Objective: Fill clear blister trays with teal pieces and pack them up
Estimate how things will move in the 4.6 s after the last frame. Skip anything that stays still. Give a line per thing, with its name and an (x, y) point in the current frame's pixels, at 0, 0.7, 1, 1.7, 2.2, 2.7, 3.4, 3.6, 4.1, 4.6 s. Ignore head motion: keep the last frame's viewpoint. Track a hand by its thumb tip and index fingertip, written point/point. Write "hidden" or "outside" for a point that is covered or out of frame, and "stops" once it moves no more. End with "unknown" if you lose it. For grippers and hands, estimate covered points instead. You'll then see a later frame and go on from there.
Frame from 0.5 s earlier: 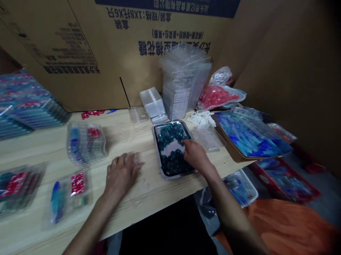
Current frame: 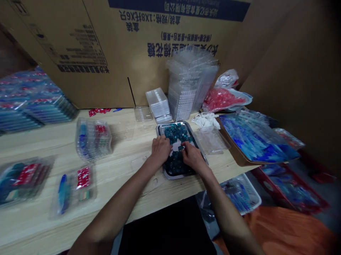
small teal piece: hidden (137, 152) (141, 158) (137, 157) stops
small teal piece: hidden hidden (154, 159) (138, 161) stops
small teal piece: hidden hidden hidden hidden hidden hidden hidden (151, 164) (144, 168) hidden
small teal piece: hidden hidden hidden hidden hidden hidden (136, 154) (132, 166) (135, 170) (135, 170)
left hand: (170, 144)/(169, 145) (139, 152)/(141, 148) (145, 160)/(148, 156) (134, 162)/(138, 156) (134, 164)/(138, 156) (168, 155)/(172, 157) (141, 155)/(141, 150) (135, 166)/(137, 160) (137, 172)/(136, 164) (138, 172)/(137, 164)
right hand: (183, 151)/(181, 145) (172, 156)/(168, 155) (159, 161)/(154, 157) (151, 164)/(141, 160) (146, 167)/(138, 164) (184, 149)/(181, 146) (165, 159)/(160, 156) (154, 167)/(147, 164) (150, 172)/(143, 168) (151, 174)/(144, 168)

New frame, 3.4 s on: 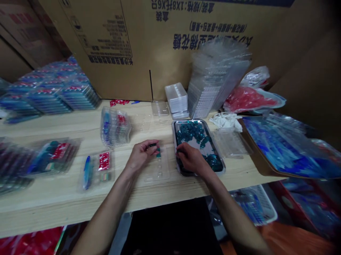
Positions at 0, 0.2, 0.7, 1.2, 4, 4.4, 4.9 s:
small teal piece: hidden (166, 157) (158, 160) hidden (157, 156) stops
small teal piece: (153, 145) (148, 156) (151, 161) (151, 161) hidden hidden hidden
left hand: (158, 147)/(158, 142) (152, 157)/(153, 151) (152, 162)/(151, 155) (153, 163)/(152, 155) (180, 156)/(180, 153) (182, 158)/(180, 153) (173, 160)/(176, 153)
right hand: (180, 154)/(176, 150) (169, 160)/(163, 157) (164, 164)/(158, 160) (164, 167)/(158, 160) (180, 157)/(177, 155) (183, 160)/(181, 156) (178, 159)/(176, 159)

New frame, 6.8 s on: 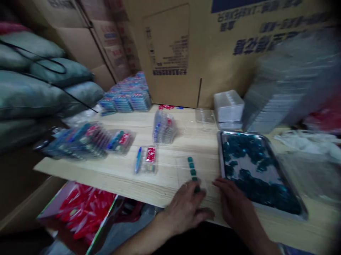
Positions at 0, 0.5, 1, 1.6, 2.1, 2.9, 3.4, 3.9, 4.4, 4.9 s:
clear blister tray: (189, 176) (174, 201) (133, 162) (139, 161) (141, 155) (136, 149) (116, 130) (120, 138) stops
blister pack with blue pen and red card: (147, 159) (147, 159) (147, 159) (146, 161) (146, 157) (136, 151) (116, 131) (120, 139) stops
small teal piece: (190, 159) (194, 177) (143, 146) (149, 148) (146, 149) (138, 142) (116, 123) hidden hidden hidden
small teal piece: (191, 166) (188, 184) (143, 151) (148, 154) hidden hidden hidden hidden hidden hidden
small teal piece: (193, 172) (182, 191) (142, 157) (147, 159) hidden hidden hidden hidden hidden hidden
small teal piece: (194, 179) (175, 199) (141, 163) (146, 165) hidden hidden hidden hidden hidden hidden
small teal piece: (197, 189) (165, 178) (140, 170) (144, 171) hidden hidden hidden hidden hidden hidden
left hand: (212, 219)/(207, 192) (170, 220)/(177, 210) (130, 166)/(129, 161) (135, 163)/(139, 158) (154, 167)/(144, 157) (141, 157)/(134, 150) (123, 133)/(116, 127) (123, 142)/(118, 134) (157, 167)/(155, 154) (165, 151)/(168, 146)
right hand: (223, 195)/(212, 184) (206, 182)/(204, 175) (147, 156)/(150, 144) (153, 161)/(153, 156) (166, 160)/(163, 153) (167, 161)/(161, 155) (167, 162)/(160, 156) (167, 162)/(160, 156) (167, 156)/(162, 152) (189, 140)/(185, 134)

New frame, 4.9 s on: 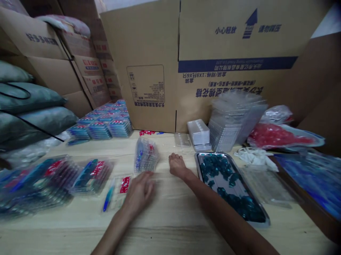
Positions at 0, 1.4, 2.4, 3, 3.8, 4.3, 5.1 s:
clear blister tray: (172, 150) (188, 205) (196, 168) (201, 189) stops
left hand: (152, 183)/(154, 176) (209, 170)/(210, 173) (185, 168)/(183, 164) (216, 179)/(209, 176) (183, 171)/(180, 168) (182, 177)/(186, 178) (194, 177)/(194, 173)
right hand: (173, 166)/(169, 161) (228, 179)/(224, 172) (228, 178)/(224, 173) (215, 188)/(208, 179) (214, 185)/(210, 182) (213, 187)/(208, 182) (206, 187)/(199, 178)

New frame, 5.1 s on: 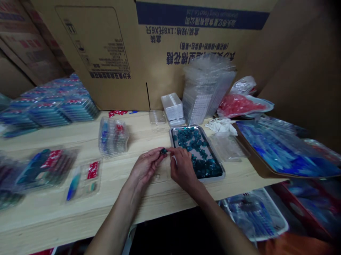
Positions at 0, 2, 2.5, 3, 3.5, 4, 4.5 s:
small teal piece: (164, 152) (157, 150) stops
small teal piece: hidden hidden hidden hidden (178, 157) (176, 160) (152, 155)
left hand: (161, 152)/(162, 148) (186, 151)/(188, 151) unknown
right hand: (173, 159)/(166, 152) (160, 187)/(158, 178) unknown

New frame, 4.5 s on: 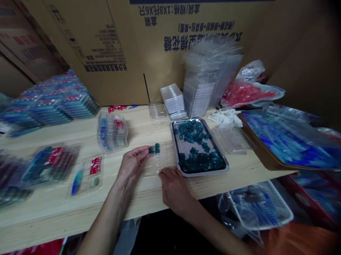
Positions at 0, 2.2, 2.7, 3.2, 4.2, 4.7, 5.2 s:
small teal piece: (151, 149) hidden hidden (190, 141) (159, 162) (159, 158) (158, 156)
left hand: (151, 151)/(148, 147) (204, 159)/(199, 150) unknown
right hand: (165, 183)/(158, 177) (308, 205)/(307, 203) unknown

